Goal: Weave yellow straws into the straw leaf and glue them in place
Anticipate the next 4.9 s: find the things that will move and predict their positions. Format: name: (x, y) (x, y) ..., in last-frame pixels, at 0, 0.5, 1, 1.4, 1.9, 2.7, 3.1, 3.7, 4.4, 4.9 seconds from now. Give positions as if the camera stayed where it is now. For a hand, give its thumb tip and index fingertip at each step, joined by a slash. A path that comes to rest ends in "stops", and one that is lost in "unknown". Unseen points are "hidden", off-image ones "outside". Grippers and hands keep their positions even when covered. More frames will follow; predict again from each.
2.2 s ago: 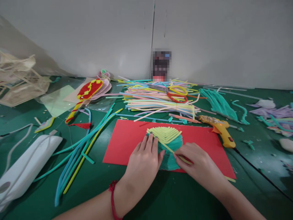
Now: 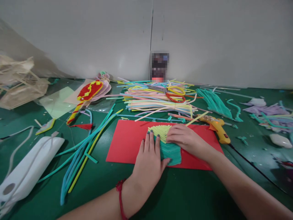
pale yellow pipe-cleaner straw: (176, 134) (179, 138) (180, 132) (179, 132) (179, 132) (179, 131) (178, 131) (180, 130) (180, 130) (182, 130)
left hand: (168, 156)/(158, 138) (167, 159)/(162, 137) (168, 162)/(168, 140) (166, 161)/(168, 141) (166, 161)/(168, 141) (165, 160)/(168, 141) (166, 159)/(167, 138) stops
right hand: (169, 140)/(165, 143) (186, 138)/(181, 138) (184, 139)/(177, 136) (183, 141)/(177, 133) (183, 142)/(178, 131) (179, 144)/(175, 129) (178, 146)/(173, 130) (178, 146)/(174, 129) (177, 152)/(171, 136) (218, 125)/(220, 131)

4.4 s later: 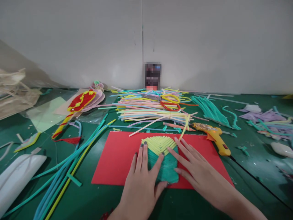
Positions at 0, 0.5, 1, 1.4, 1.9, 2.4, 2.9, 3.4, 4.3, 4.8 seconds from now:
pale yellow pipe-cleaner straw: (175, 144) (177, 144) (179, 145) (179, 145) (176, 142) (176, 142) (176, 142) (176, 142) (174, 137) (172, 136)
yellow hot glue gun: (214, 133) (214, 133) (223, 131) (217, 126) (196, 134) (197, 134) (194, 134) (193, 134) (194, 133) (194, 131)
teal and yellow straw leaf: (161, 158) (161, 158) (161, 158) (161, 158) (161, 158) (160, 159) (158, 157) (156, 153) stops
left hand: (161, 177)/(163, 154) (160, 175)/(163, 153) (161, 175)/(164, 153) (159, 169)/(159, 149) (153, 154)/(153, 146) (170, 187)/(169, 175) (165, 178)/(169, 171) (167, 178)/(168, 173) (141, 143)/(143, 141) (137, 138)/(139, 130)
right hand: (175, 169)/(167, 149) (217, 135)/(220, 141) (226, 136)/(224, 138) (204, 135)/(214, 132) (188, 144)/(199, 137) (188, 144)/(199, 138) (187, 144)/(197, 138) (186, 145)/(196, 137) (187, 142)/(196, 137) (187, 140)/(195, 134)

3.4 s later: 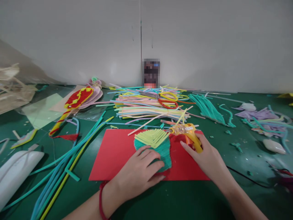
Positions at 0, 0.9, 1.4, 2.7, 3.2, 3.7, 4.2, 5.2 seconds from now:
pale yellow pipe-cleaner straw: (168, 135) (170, 134) (168, 133) (162, 128) stops
yellow hot glue gun: (190, 131) (190, 130) (191, 128) (185, 132) (183, 133) (183, 133) (183, 133) (186, 132)
left hand: (163, 173)/(164, 168) (138, 140)/(140, 138) (135, 135)/(137, 127) (139, 140)/(141, 141) stops
right hand: (182, 141)/(192, 134) (183, 139)/(192, 134) (183, 137)/(191, 132) (184, 144)/(187, 132) (183, 145)/(185, 133) (184, 145)/(185, 133) (183, 145)/(185, 133) (188, 143)/(188, 132)

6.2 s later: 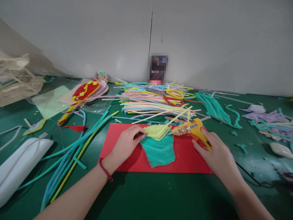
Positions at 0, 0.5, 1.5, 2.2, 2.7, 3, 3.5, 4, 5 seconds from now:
pale yellow pipe-cleaner straw: (168, 123) (169, 123) (169, 123) (169, 124) (168, 124) (169, 125) (174, 136) (176, 141) (172, 130)
yellow hot glue gun: (195, 128) (197, 128) (200, 127) (200, 127) (217, 124) (213, 129) stops
left hand: (144, 135)/(145, 136) (144, 135)/(145, 137) (144, 135)/(146, 137) (144, 135)/(145, 136) (144, 135)/(145, 136) (145, 135)/(146, 136) (153, 144)/(152, 146) (154, 149)/(153, 150) (151, 139)/(151, 141)
right hand: (194, 140)/(197, 129) (196, 139)/(198, 129) (198, 137)/(200, 127) (198, 137)/(200, 127) (208, 133)/(217, 128) (206, 133)/(216, 129) (174, 156)/(168, 152) (174, 164)/(169, 158) (180, 153)/(177, 152)

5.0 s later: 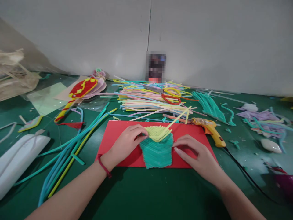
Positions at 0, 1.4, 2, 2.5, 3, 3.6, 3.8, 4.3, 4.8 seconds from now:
pale yellow pipe-cleaner straw: (169, 126) (174, 139) (173, 137) (172, 136) stops
left hand: (148, 136)/(148, 138) (144, 140)/(150, 141) (145, 139)/(151, 138) (163, 167)/(159, 140) (172, 173)/(161, 144) stops
right hand: (176, 148)/(173, 148) (181, 137)/(176, 132) (178, 135)/(174, 132) (177, 135)/(173, 132) (177, 134)/(175, 133) (176, 133)/(174, 132) (176, 132)/(175, 134) (178, 136)/(175, 134) (178, 139)/(172, 135)

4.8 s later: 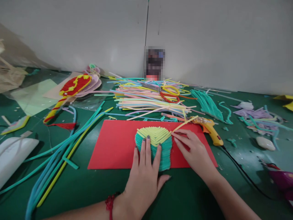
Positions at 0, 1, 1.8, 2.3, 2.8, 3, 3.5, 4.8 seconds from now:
right hand: (177, 139)/(170, 134) (171, 155)/(166, 140) (173, 154)/(166, 140) (172, 154)/(167, 140) (172, 153)/(165, 137) (172, 153)/(163, 139) (172, 153)/(166, 139) (172, 153)/(167, 139)

